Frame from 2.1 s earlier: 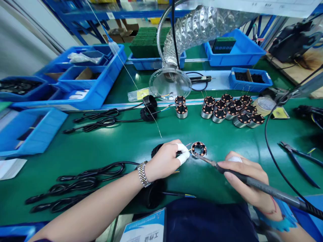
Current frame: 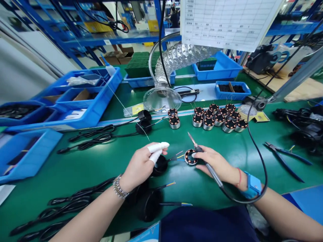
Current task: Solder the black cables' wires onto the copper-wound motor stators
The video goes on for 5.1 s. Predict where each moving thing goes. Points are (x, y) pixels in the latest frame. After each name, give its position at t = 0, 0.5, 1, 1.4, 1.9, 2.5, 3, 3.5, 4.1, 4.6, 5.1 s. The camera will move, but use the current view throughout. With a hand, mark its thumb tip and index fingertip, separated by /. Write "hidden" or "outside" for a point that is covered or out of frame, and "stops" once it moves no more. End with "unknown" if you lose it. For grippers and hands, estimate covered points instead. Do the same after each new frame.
soldering iron: (208, 165) (220, 150) (214, 147) (203, 167) (203, 160) (200, 153) (199, 152) (200, 153) (197, 158) (201, 158) (201, 158)
copper-wound motor stator: (191, 157) (201, 167) (199, 167) (194, 159) (193, 160) (196, 161) stops
black cable with round cap: (112, 182) (101, 187) (80, 195) (101, 184) (93, 188) (124, 173) (125, 173) (123, 174) (121, 176) (122, 175) (116, 178)
left hand: (164, 151)/(169, 146) (169, 156)/(171, 161) (167, 158)/(164, 165) (167, 158)/(171, 154) (176, 156)/(173, 162) (183, 154)/(183, 157) (184, 155)/(183, 157) (184, 155)/(185, 155) (176, 157)/(179, 159) (181, 156)/(185, 155) (184, 156)/(184, 160)
right hand: (198, 166)/(193, 157) (197, 151)/(197, 147) (196, 149)/(195, 147) (197, 168)/(193, 163) (194, 157)/(190, 152) (193, 153)/(189, 146) (189, 153)/(188, 143) (190, 152)/(188, 143) (192, 157)/(187, 151) (194, 155)/(191, 148) (194, 155)/(191, 148)

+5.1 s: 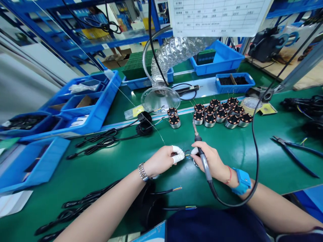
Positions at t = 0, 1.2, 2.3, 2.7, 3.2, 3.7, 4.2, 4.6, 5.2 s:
soldering iron: (203, 157) (199, 155) (202, 160) (202, 160) (213, 163) (203, 156) (186, 138) (251, 122) (209, 172)
copper-wound motor stator: (197, 160) (195, 156) (196, 156) (197, 155) (199, 154) (196, 145) (177, 132) stops
copper-wound motor stator: (245, 120) (245, 120) (245, 120) (245, 120) (245, 120) (245, 120) (245, 120) (244, 121) (198, 163)
black cable with round cap: (116, 183) (121, 180) (124, 179) (123, 180) (121, 183) (115, 176) (108, 149) stops
left hand: (185, 157)/(185, 161) (186, 157)/(187, 160) (186, 158)/(191, 156) (187, 159)/(190, 157) (131, 166)/(139, 155) (94, 184)/(97, 182) (84, 159)/(85, 155) unknown
right hand: (195, 155)/(191, 148) (193, 153)/(188, 144) (193, 158)/(189, 150) (194, 157)/(190, 150) (204, 161)/(200, 152) (196, 155)/(191, 147) (188, 139)/(180, 132) (247, 123)/(246, 112) (206, 174)/(198, 168)

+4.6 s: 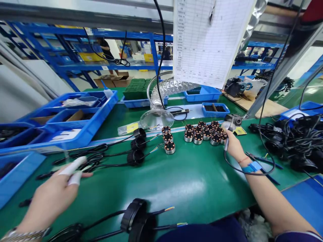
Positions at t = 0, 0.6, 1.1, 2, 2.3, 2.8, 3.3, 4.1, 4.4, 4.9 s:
soldering iron: (228, 139) (198, 182) (196, 176) (194, 178) (194, 179) (193, 178) (194, 176) (189, 180) (192, 176) (191, 176)
copper-wound motor stator: (224, 138) (189, 175) (187, 176) (185, 176) (186, 175) (184, 175) (184, 173) (176, 175) stops
black cable with round cap: (83, 228) (83, 228) (83, 228) (83, 228) (83, 228) (82, 228) (70, 229) (98, 220) (104, 217) (105, 215)
right hand: (225, 140)/(224, 131) (195, 185)/(188, 178) (190, 183)/(186, 169) (187, 183)/(184, 171) (187, 182)/(184, 171) (186, 182)/(184, 169) (186, 181)/(185, 168) (177, 179)/(175, 172) (176, 179)/(178, 167) (174, 179)/(177, 168)

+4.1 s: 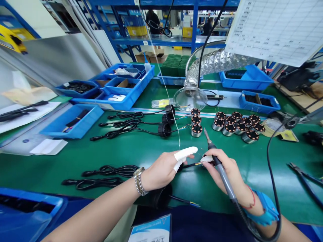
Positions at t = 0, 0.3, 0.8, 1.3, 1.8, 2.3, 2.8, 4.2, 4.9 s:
soldering iron: (221, 169) (224, 167) (223, 166) (220, 167) (221, 165) (223, 168) (243, 171) (243, 163) (244, 163)
black cable with round cap: (135, 169) (139, 169) (140, 168) (141, 168) (142, 165) (140, 165) stops
left hand: (183, 161)/(196, 151) (195, 159)/(194, 162) (200, 163)/(197, 166) (199, 161)/(198, 164) (199, 159)/(198, 162) (196, 148)/(194, 153) (196, 151)/(195, 155) stops
right hand: (206, 163)/(205, 157) (204, 163)/(209, 152) (203, 162)/(207, 152) (208, 160)/(206, 153) (206, 159)/(204, 152) (213, 169)/(213, 155) (223, 162)/(220, 153) (224, 158)/(220, 155) (225, 158)/(220, 155)

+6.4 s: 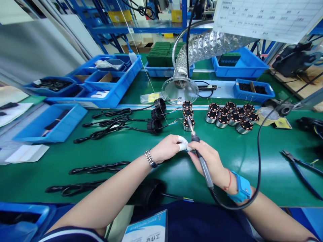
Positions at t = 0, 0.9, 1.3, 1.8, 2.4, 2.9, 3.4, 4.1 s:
soldering iron: (202, 160) (213, 158) (214, 158) (206, 160) (239, 170) (236, 168) stops
left hand: (189, 147)/(188, 152) (193, 156)/(192, 160) (186, 152)/(185, 155) (186, 152)/(185, 156) stops
right hand: (193, 154)/(187, 148) (194, 155)/(198, 142) (198, 154)/(198, 142) (196, 156)/(194, 146) (219, 166)/(213, 160) stops

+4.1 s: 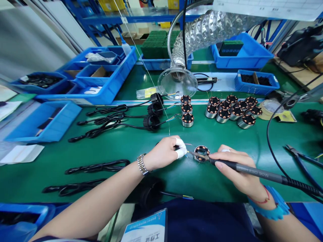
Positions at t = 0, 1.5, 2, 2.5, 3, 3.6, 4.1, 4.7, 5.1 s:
soldering iron: (240, 167) (224, 168) (210, 168) (214, 165) (231, 166) (208, 159) (208, 162) (251, 186) (245, 179)
black cable with round cap: (127, 163) (126, 165) (112, 169) (113, 173) (119, 169) (121, 170) (122, 168) (127, 168) (127, 167)
left hand: (184, 152)/(184, 156) (187, 152)/(185, 156) (185, 156)/(186, 160) (189, 161)/(191, 162) (188, 162)/(188, 164) (186, 152)/(187, 156) (187, 155)/(188, 159) (187, 155)/(186, 161) (186, 155)/(185, 160)
right hand: (218, 164)/(211, 157) (207, 160)/(205, 155) (197, 159)/(192, 153) (195, 162)/(198, 148) (206, 160)/(209, 148) (196, 153)/(194, 140) (195, 156)/(192, 145) (228, 174)/(220, 166) (223, 173)/(215, 165)

